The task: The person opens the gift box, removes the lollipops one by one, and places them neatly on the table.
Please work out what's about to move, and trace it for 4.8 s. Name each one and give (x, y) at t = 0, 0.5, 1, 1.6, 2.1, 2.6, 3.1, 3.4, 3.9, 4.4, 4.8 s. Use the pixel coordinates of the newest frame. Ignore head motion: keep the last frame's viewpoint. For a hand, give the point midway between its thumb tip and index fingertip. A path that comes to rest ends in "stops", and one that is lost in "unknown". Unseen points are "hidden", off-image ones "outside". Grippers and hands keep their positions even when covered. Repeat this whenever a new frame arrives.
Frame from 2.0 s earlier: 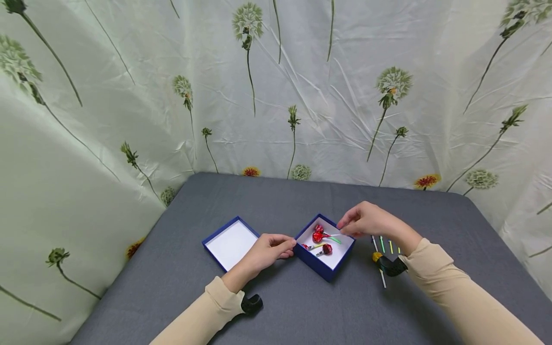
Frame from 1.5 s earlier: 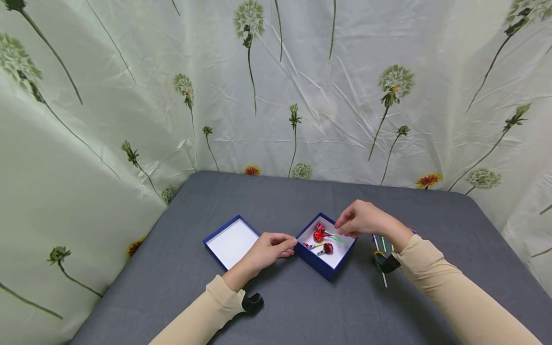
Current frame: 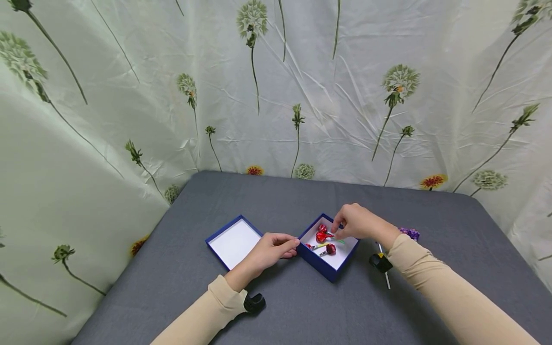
bright red lollipop: (323, 237) (323, 237) (323, 237) (322, 239) (324, 233) (328, 230) (338, 227) (344, 227) (354, 226) (370, 228) (378, 232)
right hand: (333, 238) (333, 240) (334, 240) (335, 240) (335, 238) (338, 235) (348, 236) (353, 237) (362, 240) (376, 245) (382, 251)

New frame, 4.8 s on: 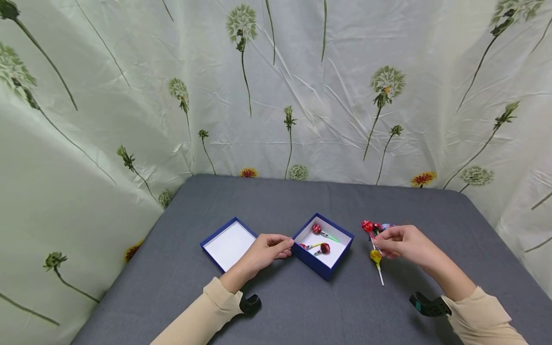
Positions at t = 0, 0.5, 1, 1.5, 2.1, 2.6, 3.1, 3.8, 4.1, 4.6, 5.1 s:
bright red lollipop: (369, 229) (378, 233) (387, 246) (391, 258) (391, 260) stops
right hand: (374, 248) (383, 251) (391, 261) (393, 273) (392, 276) (391, 276) (390, 276) (392, 275) (394, 270) (392, 252) (366, 237)

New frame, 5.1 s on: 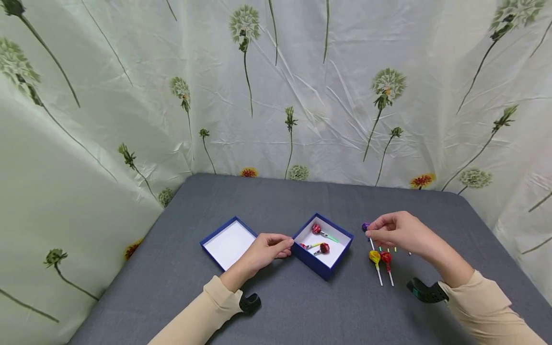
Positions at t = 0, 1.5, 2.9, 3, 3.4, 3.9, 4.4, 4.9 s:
right hand: (366, 237) (317, 249) (317, 246) (317, 249) (319, 252) (324, 249) (323, 253) (322, 256)

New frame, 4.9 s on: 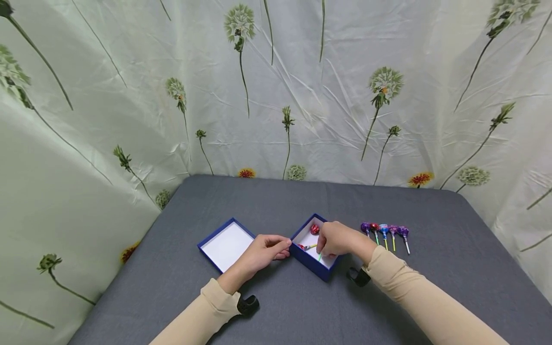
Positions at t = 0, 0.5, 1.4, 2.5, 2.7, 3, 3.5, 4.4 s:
dark red lollipop with green stick: (321, 255) (312, 240) (312, 240) (315, 231) (319, 231) (329, 228) (348, 228) (392, 243)
right hand: (321, 257) (319, 254) (321, 251) (323, 244) (326, 243) (336, 243) (354, 242) (397, 257)

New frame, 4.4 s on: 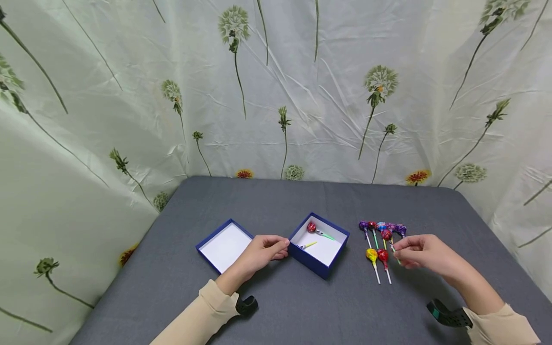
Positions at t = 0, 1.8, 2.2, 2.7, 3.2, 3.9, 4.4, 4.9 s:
dark red lollipop with green stick: (389, 241) (393, 261) (394, 262) (393, 262) stops
right hand: (394, 255) (392, 273) (393, 274) (394, 273) (398, 266) (373, 238) (342, 231) (331, 232)

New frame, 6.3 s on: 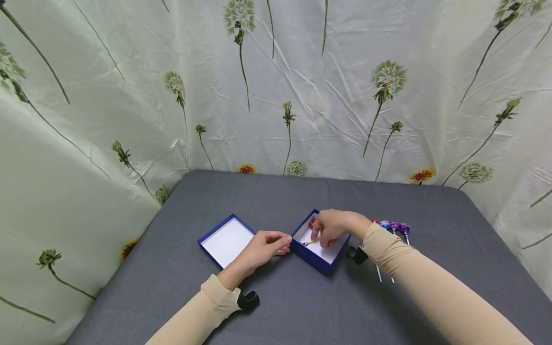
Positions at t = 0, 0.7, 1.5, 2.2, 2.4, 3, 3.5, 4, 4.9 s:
red lollipop with yellow stick: (305, 243) (307, 246) (309, 248) (306, 244) (307, 243) (314, 236) (323, 229) (344, 222) (388, 239)
right hand: (316, 245) (319, 248) (317, 251) (317, 250) (320, 249) (330, 244) (337, 241) (353, 237) (396, 256)

